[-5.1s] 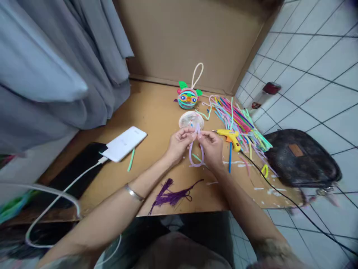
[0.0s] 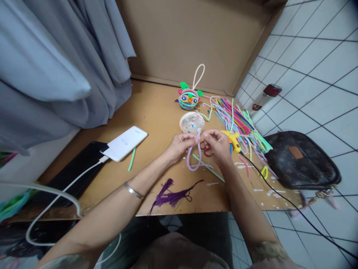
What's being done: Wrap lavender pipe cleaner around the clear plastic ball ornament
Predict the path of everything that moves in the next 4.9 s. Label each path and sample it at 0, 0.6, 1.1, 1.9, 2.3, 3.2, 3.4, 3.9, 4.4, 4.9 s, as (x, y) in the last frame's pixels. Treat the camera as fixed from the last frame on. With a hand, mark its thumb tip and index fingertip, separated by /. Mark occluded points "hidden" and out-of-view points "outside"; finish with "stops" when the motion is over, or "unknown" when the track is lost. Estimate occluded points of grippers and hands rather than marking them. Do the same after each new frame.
right hand: (202, 132)/(205, 137) (202, 135)/(213, 132) (202, 136)/(212, 133) stops

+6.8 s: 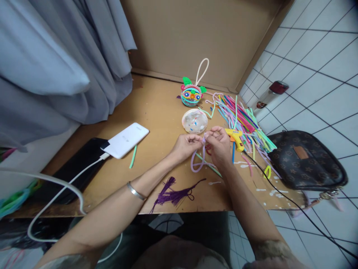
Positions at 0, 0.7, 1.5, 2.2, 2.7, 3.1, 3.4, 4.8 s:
lavender pipe cleaner: (199, 154) (195, 153) (196, 158) (198, 152) (199, 140) (199, 143) (197, 130) (223, 136)
left hand: (206, 144)/(204, 144) (203, 135)/(198, 144) (206, 143)/(200, 145) (202, 137)/(197, 139) (197, 131)/(191, 134) (194, 128)/(187, 130) (183, 118)/(183, 122) (204, 137)/(200, 135)
right hand: (204, 135)/(213, 131) (204, 136)/(214, 132) (202, 138)/(211, 133) (200, 132)/(205, 131) (193, 144)/(196, 136) (205, 139)/(202, 134) (182, 150)/(179, 150) (206, 130)/(206, 135)

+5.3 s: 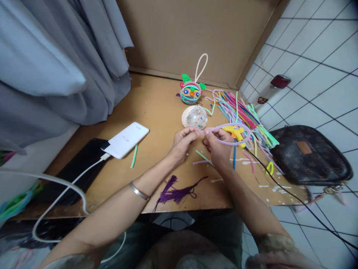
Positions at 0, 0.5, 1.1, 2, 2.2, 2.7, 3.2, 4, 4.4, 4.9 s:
lavender pipe cleaner: (227, 134) (224, 132) (205, 122) (200, 122) (199, 122) (190, 123) stops
clear plastic ball ornament: (197, 117) (197, 117) (197, 117) (197, 117) (197, 118) (190, 117) stops
left hand: (201, 133)/(199, 135) (200, 135)/(198, 137) (186, 125)/(186, 127) (185, 126)/(184, 128) (185, 127)/(185, 129) (177, 121)/(173, 122) (176, 121)/(172, 123) (179, 122)/(175, 122) stops
right hand: (205, 128)/(206, 133) (204, 129)/(204, 134) (225, 121)/(223, 123) (216, 123)/(219, 123) (213, 121)/(217, 120) (203, 122)/(206, 123) stops

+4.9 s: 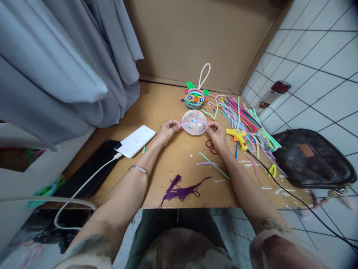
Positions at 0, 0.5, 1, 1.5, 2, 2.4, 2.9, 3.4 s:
lavender pipe cleaner: (194, 129) (200, 128) (195, 133) (200, 141) stops
left hand: (184, 126)/(180, 126) (187, 125)/(183, 127) (190, 129)/(188, 130) (191, 132)/(189, 133) (195, 132)/(192, 134) (198, 128)/(195, 129) stops
right hand: (204, 126)/(207, 128) (214, 127)/(213, 121) (198, 130)/(196, 127) (202, 127)/(199, 130) (194, 132)/(194, 135) (197, 128)/(197, 132) stops

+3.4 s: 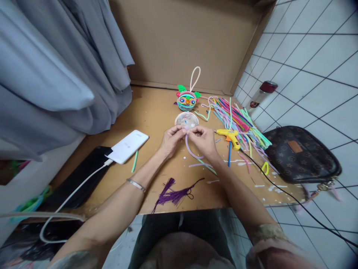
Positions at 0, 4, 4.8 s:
right hand: (187, 132)/(186, 135) (196, 124)/(190, 120) (186, 132)/(189, 131)

